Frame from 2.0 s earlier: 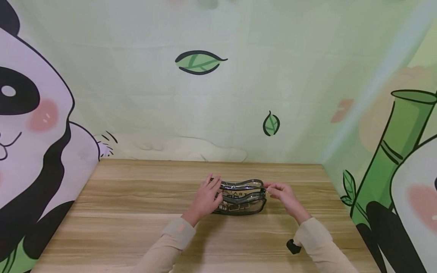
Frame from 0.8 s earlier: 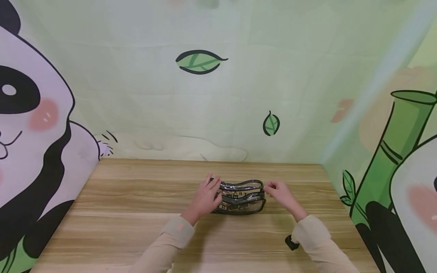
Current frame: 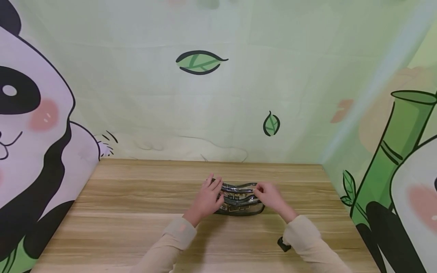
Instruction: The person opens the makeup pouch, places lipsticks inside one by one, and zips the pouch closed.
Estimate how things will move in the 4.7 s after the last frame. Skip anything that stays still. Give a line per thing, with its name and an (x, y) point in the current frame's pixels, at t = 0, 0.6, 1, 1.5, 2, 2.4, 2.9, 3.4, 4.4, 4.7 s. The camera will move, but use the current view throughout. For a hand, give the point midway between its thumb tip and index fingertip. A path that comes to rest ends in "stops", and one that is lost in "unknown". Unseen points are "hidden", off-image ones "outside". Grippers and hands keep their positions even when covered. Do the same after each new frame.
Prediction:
right hand: (249, 188) (244, 189) (248, 188) (248, 187) (244, 188) (241, 189) (238, 190) (234, 190) (226, 188) (223, 187)

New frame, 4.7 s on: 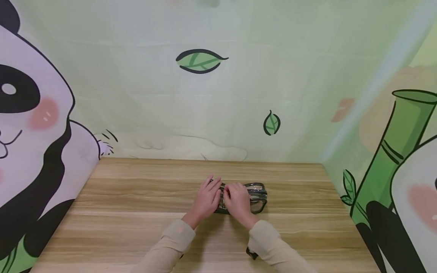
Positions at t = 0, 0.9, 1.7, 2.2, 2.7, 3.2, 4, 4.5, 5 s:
left hand: (218, 182) (220, 183) (221, 185) (221, 184) (222, 184) (228, 184) (232, 185) stops
right hand: (223, 186) (229, 186) (231, 185) (239, 183) (250, 179) stops

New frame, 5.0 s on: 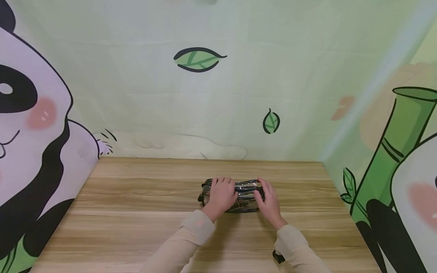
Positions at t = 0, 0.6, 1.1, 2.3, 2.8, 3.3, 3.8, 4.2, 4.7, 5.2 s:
left hand: (232, 185) (231, 185) (225, 181) (219, 182) (215, 183) (211, 183) (205, 182) (201, 181) (200, 181) (195, 182)

